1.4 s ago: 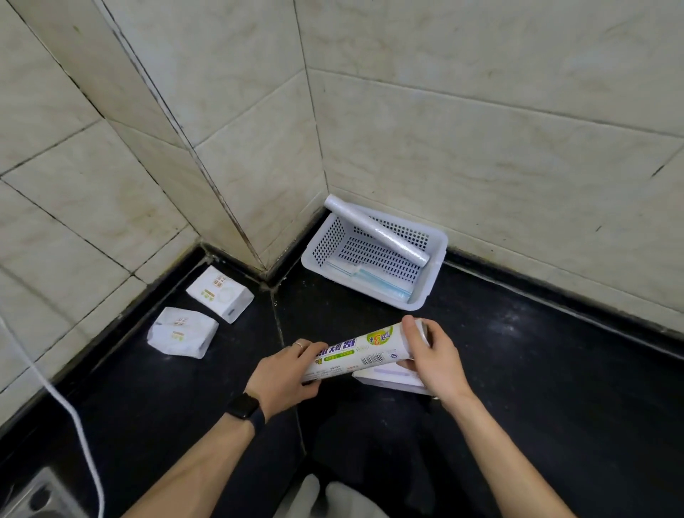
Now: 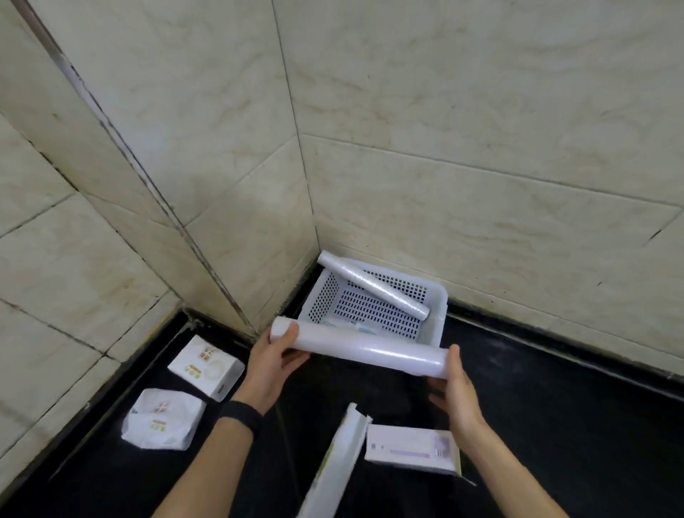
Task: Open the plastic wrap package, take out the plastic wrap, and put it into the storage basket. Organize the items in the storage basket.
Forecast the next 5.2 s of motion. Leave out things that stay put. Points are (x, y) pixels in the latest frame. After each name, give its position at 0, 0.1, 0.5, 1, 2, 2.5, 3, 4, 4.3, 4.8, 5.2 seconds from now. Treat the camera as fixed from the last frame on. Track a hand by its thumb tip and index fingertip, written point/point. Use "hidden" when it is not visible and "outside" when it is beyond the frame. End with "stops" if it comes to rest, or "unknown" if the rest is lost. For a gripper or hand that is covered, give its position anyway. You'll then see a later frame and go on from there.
thick pinkish plastic wrap roll: (360, 347) (347, 310) (346, 292) (365, 293) stops
folded blue-striped zip bags: (338, 323) (338, 323) (338, 323) (338, 323) (346, 331) (339, 310) (298, 286) (326, 299) (348, 319) (359, 338) (361, 339)
shiny blue-striped zip bag bundle: (379, 331) (379, 331) (379, 331) (379, 331) (371, 338) (374, 327) (338, 327) (349, 330) (344, 335) hidden hidden
left hand: (296, 328)/(293, 325) (289, 298)/(286, 298) (311, 271)/(309, 270) (333, 258)/(326, 268) (333, 322)/(341, 319) (321, 308)/(327, 303) (284, 293)/(288, 284) (309, 300)/(315, 295) (333, 309)/(345, 310) (349, 327)/(353, 325) (351, 325)/(353, 327)
right hand: (451, 346)/(431, 353) (436, 330)/(432, 336) (417, 354)/(444, 326) (417, 354)/(443, 327) (388, 343)/(391, 333) (395, 332)/(389, 320) (351, 333)/(351, 326) (376, 336)/(376, 326) (390, 340)/(394, 320) (414, 353)/(444, 321) (416, 353)/(445, 318)

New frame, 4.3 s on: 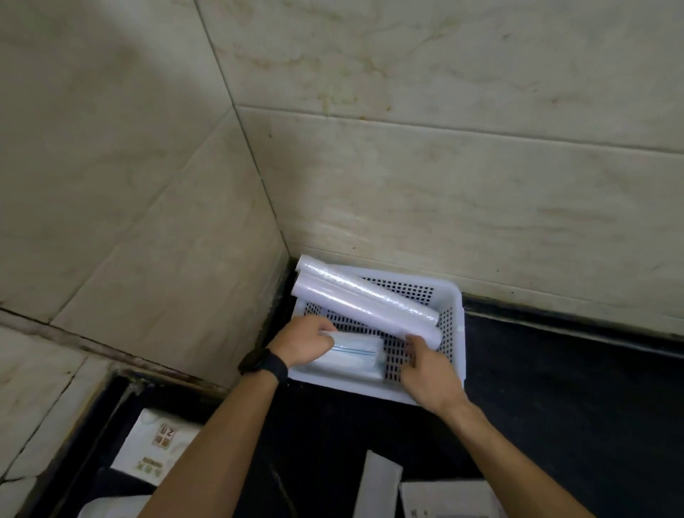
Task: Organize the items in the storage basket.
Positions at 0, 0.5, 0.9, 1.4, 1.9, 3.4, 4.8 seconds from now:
thick pinkish plastic wrap roll: (367, 312) (367, 312) (367, 312) (367, 312) (355, 305) (375, 294) (375, 294)
thin shiny plastic wrap roll: (368, 290) (368, 290) (368, 290) (368, 290) (350, 286) (359, 306) (368, 333)
folded blue-striped zip bags: (351, 351) (363, 363) (366, 364) (348, 361) stops
left hand: (328, 340)/(342, 336) (348, 352)/(350, 344) (350, 349)/(350, 347) (307, 349)/(308, 318) (308, 344)/(287, 315) (296, 279)/(280, 259) outside
right hand: (407, 367)/(404, 337) (437, 375)/(467, 328) (439, 375)/(469, 326) (421, 351)/(442, 311) (385, 335)/(378, 301) (416, 328)/(451, 297) outside/(360, 496)

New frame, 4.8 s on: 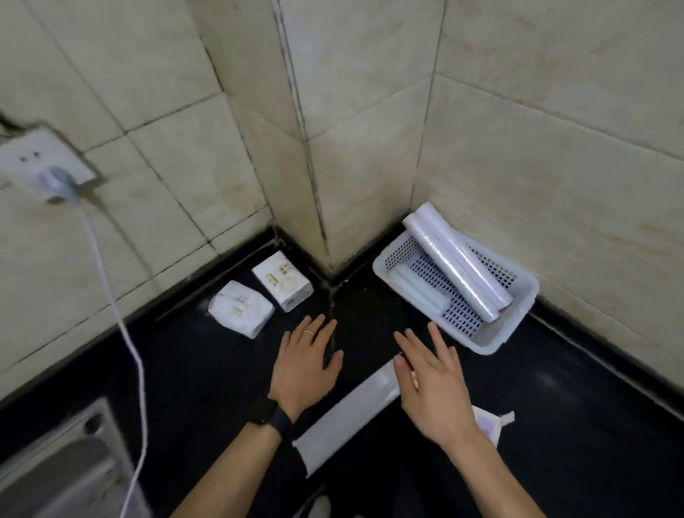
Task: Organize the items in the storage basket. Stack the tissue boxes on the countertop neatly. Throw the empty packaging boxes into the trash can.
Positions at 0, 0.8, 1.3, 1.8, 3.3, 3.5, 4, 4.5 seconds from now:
printed plastic wrap package: (351, 417) (351, 417) (351, 417) (351, 417) (351, 417) (351, 417) (351, 417) (384, 383)
white and purple cardboard box: (484, 426) (484, 426) (484, 426) (484, 426) (484, 426) (484, 426) (484, 426) (461, 422)
neat rectangular tissue pack: (282, 280) (282, 280) (287, 285) (282, 247) (290, 262) stops
crumpled soft tissue pack: (240, 309) (240, 309) (246, 317) (227, 295) (274, 237) stops
left hand: (339, 349)/(331, 316) (229, 339)/(214, 309) (252, 344)/(243, 310) (226, 319)/(219, 282) (265, 277)/(265, 248) (266, 313)/(268, 288) (363, 405)/(352, 363) (367, 413)/(362, 375)
right hand: (400, 358)/(397, 330) (270, 327)/(278, 298) (269, 319)/(283, 290) (278, 273)/(283, 247) (292, 330)/(311, 301) (297, 324)/(317, 301) (433, 445)/(461, 405) (465, 459)/(485, 427)

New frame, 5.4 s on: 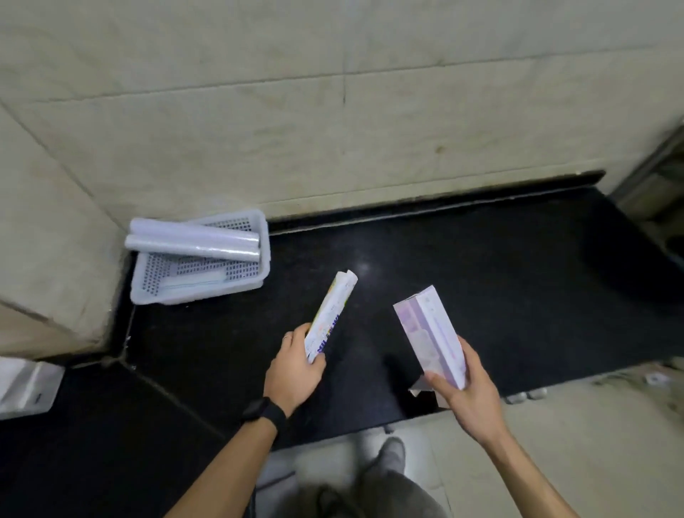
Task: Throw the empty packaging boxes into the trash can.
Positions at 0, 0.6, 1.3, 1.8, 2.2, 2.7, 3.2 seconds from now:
printed plastic wrap package: (328, 317) outside outside outside outside outside outside
white and purple cardboard box: (431, 339) outside outside outside outside outside outside
left hand: (320, 355)/(314, 326) outside outside outside outside outside outside
right hand: (430, 376)/(449, 338) outside outside outside outside outside outside

